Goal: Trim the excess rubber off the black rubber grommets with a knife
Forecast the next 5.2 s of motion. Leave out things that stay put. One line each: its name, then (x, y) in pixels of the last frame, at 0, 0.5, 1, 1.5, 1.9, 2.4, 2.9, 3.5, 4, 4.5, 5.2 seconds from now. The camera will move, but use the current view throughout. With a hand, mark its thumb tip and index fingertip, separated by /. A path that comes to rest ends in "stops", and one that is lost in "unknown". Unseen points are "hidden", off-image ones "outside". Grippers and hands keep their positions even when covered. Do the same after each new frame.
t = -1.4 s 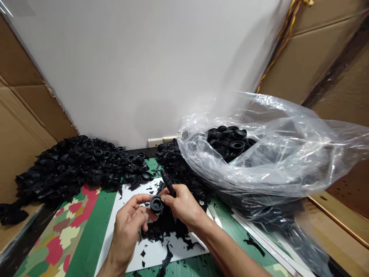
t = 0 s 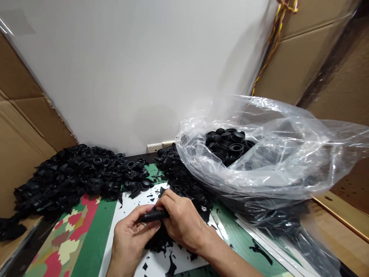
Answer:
black-handled trimming knife: (155, 216) (174, 191) (176, 187) (166, 204) (157, 215) (175, 188) (167, 197) stops
black ribbed rubber grommet: (153, 213) (154, 215) (153, 213) (155, 213) (154, 218) (152, 214) (154, 215) (155, 216) (152, 215) (152, 219) (152, 221)
left hand: (160, 223)/(156, 208) (156, 216)/(153, 207) (157, 218)/(150, 206) (159, 220)/(152, 206) (161, 226)/(155, 209) (153, 218)/(152, 207) (157, 221)/(153, 205) (157, 219)/(156, 207) (152, 218)/(153, 208) (153, 212)/(154, 212) (153, 219)/(156, 213)
right hand: (166, 213)/(156, 212) (172, 198)/(175, 201) (173, 193)/(174, 196) (167, 206)/(161, 209) (165, 215)/(160, 215) (171, 195)/(173, 200) (157, 213)/(159, 209) (160, 213)/(162, 210) (162, 214)/(160, 210) (159, 215)/(158, 214) (159, 216)/(159, 214)

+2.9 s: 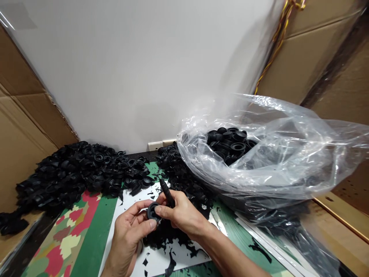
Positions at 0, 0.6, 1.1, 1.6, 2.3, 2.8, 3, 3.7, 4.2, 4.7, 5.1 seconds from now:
black-handled trimming knife: (168, 195) (169, 191) (171, 192) (168, 195) (169, 194) (169, 193) (167, 194) (147, 133) (156, 179) (188, 178) (161, 168)
black ribbed rubber grommet: (154, 212) (155, 213) (152, 212) (152, 216) (152, 218) (150, 219) (148, 218) hidden hidden hidden hidden
black ribbed rubber grommet: hidden hidden hidden hidden hidden hidden hidden hidden (153, 211) (161, 199) (142, 200)
left hand: (158, 218)/(153, 202) (158, 216)/(156, 204) (153, 215)/(154, 205) (154, 209)/(154, 209) (153, 216)/(156, 210) (151, 214)/(155, 210) (148, 214)/(152, 210) (126, 203)/(129, 203) (154, 209)/(156, 210) (162, 202)/(160, 205) (144, 196)/(140, 203)
right hand: (157, 210)/(159, 206) (161, 210)/(162, 207) (162, 211)/(160, 207) (159, 212)/(159, 211) (159, 213)/(159, 211) (158, 212)/(159, 211) (156, 213)/(156, 212) (158, 134)/(155, 134) (166, 179)/(160, 180) (178, 180)/(178, 187) (157, 169)/(156, 175)

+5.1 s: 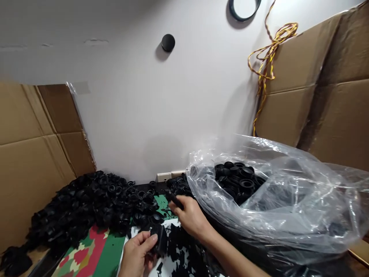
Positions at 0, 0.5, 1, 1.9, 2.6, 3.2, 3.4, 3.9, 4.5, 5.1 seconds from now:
black-handled trimming knife: (176, 202) (148, 183) (173, 177) (208, 204) (202, 225) (200, 225) (207, 215) (188, 230) (184, 238) (196, 222)
black ribbed rubber grommet: (158, 239) (147, 235) (152, 238) (163, 247) (172, 238) (173, 247) (168, 241) (168, 238) (170, 250) (163, 249)
left hand: (160, 234)/(155, 242) (144, 231)/(140, 233) (150, 231)/(149, 236) (172, 246)/(165, 241) (169, 241)/(171, 237) (172, 242)/(171, 249) (168, 238)/(166, 243) (165, 242)/(166, 236) (177, 253)/(179, 244) (171, 251)/(167, 233)
right hand: (172, 203)/(171, 210) (151, 186)/(152, 181) (172, 178)/(173, 173) (198, 203)/(193, 215) (183, 228)/(186, 228) (192, 223)/(191, 232) (193, 215)/(195, 221) (180, 234)/(178, 233) (179, 243)/(183, 254) (188, 225)/(184, 224)

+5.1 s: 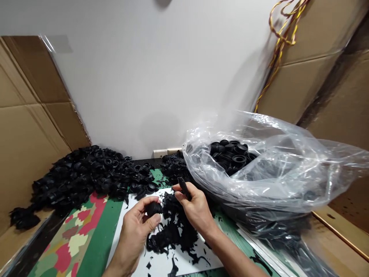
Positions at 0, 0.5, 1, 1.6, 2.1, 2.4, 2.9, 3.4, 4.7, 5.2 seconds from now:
black-handled trimming knife: (184, 189) (171, 205) (169, 205) (191, 187) (180, 193) (167, 215) (168, 202) (185, 184) (180, 197) (179, 197)
black ribbed rubber grommet: (153, 210) (159, 211) (162, 215) (158, 208) (148, 208) (153, 209) (156, 213) (173, 232) (162, 212) (162, 211)
left hand: (160, 211)/(157, 198) (169, 216)/(166, 206) (173, 220)/(168, 220) (159, 209)/(154, 202) (147, 199)/(145, 200) (150, 198)/(151, 206) (165, 214)/(161, 206) (177, 235)/(175, 226) (162, 212)/(157, 205) (162, 213)/(155, 206)
right hand: (177, 192)/(173, 191) (170, 205)/(170, 212) (178, 196)/(173, 201) (186, 184)/(187, 194) (177, 195)/(178, 203) (161, 210)/(153, 203) (163, 208)/(170, 215) (182, 180)/(183, 187) (164, 207)/(172, 213) (164, 207)/(172, 211)

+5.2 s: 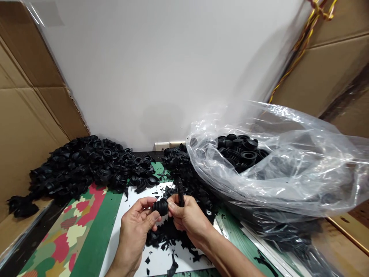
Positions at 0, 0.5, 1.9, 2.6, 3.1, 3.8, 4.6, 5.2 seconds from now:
black-handled trimming knife: (180, 192) (180, 193) (181, 195) (181, 192) (180, 193) (181, 193) (200, 187) (190, 196)
black ribbed rubber grommet: (161, 207) (161, 206) (159, 203) (160, 205) (161, 205) (160, 208) (154, 211) (156, 212)
left hand: (162, 209)/(155, 200) (161, 210)/(155, 202) (164, 212)/(153, 201) (160, 209)/(153, 201) (164, 212)/(157, 198) (161, 210)/(156, 202) (157, 210)/(159, 207) (157, 212)/(160, 209)
right hand: (164, 203)/(172, 207) (164, 202)/(171, 206) (163, 204)/(164, 203) (164, 202)/(171, 205) (165, 199)/(172, 205) (166, 200)/(175, 208) (189, 183)/(181, 199) (169, 203)/(170, 204)

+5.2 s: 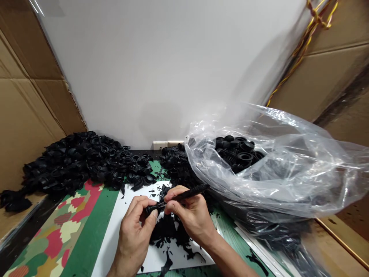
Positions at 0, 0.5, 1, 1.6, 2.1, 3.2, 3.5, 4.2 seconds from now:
black-handled trimming knife: (187, 194) (186, 205) (190, 189) (189, 192) (185, 195) (191, 189) (190, 186) (173, 194)
right hand: (166, 201)/(166, 201) (172, 198)/(169, 202) (172, 195)/(171, 198) (169, 197)/(169, 199) (165, 202)/(166, 204) (175, 193)/(173, 198) (175, 188)/(174, 198) (161, 203)/(165, 212)

